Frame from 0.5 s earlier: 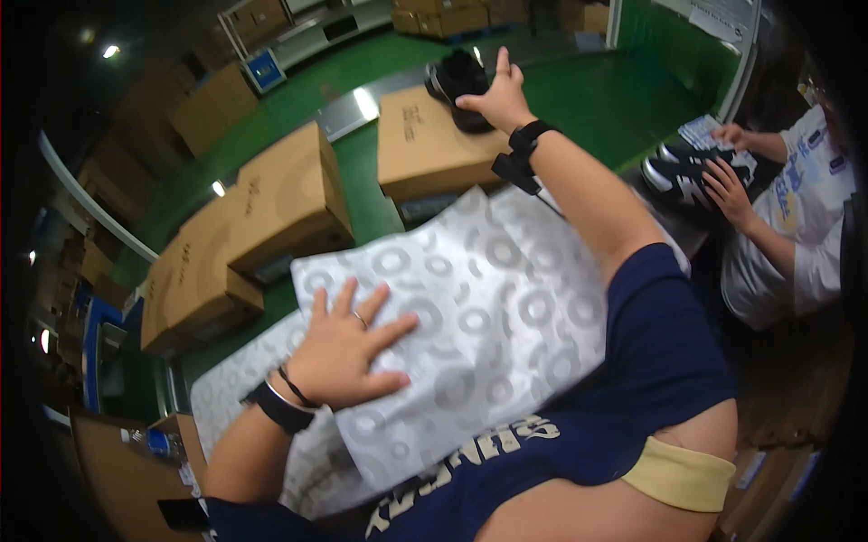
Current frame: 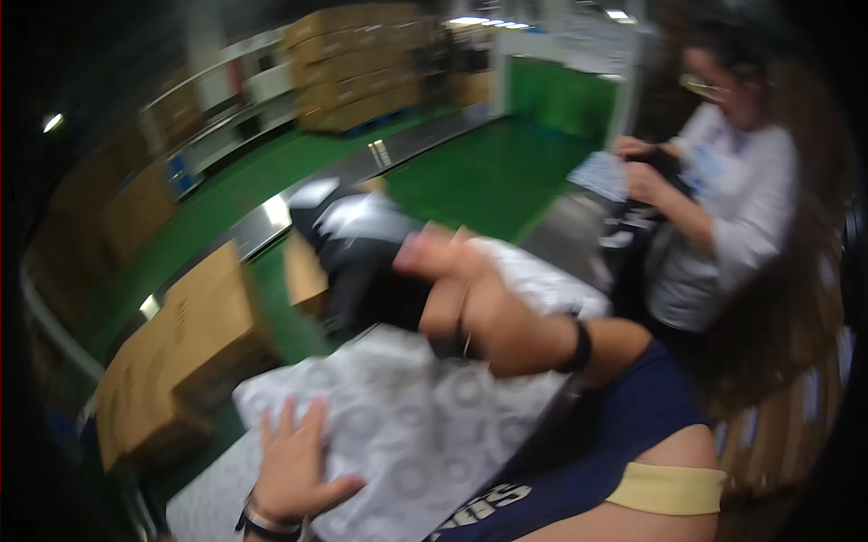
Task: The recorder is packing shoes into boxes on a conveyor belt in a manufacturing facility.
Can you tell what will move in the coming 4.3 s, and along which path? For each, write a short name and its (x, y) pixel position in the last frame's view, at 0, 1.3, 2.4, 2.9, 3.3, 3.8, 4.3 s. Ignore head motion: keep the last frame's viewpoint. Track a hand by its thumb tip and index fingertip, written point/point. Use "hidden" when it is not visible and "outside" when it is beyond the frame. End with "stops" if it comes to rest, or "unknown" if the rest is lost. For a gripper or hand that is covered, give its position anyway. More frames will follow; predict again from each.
black sneaker: (364, 260) hidden hidden (326, 334) hidden hidden hidden
patterned white tissue sheet: (400, 427) (367, 436) (380, 421) (277, 278) (285, 292) stops
brown cardboard shoe box: (312, 268) (312, 268) (312, 268) (312, 268) (301, 302) (303, 304) (312, 281)
left hand: (358, 483)/(324, 415) (212, 446)/(234, 386) (310, 448)/(263, 423) (214, 298)/(237, 293) (161, 429)/(158, 418) (160, 471)/(157, 470) (175, 397)/(173, 396)
right hand: (425, 331)/(420, 314) (417, 382)/(402, 367) (434, 313)/(423, 301) (324, 269)/(324, 280) (332, 322)/(323, 315) (340, 341)/(328, 319) (339, 343)/(329, 326)

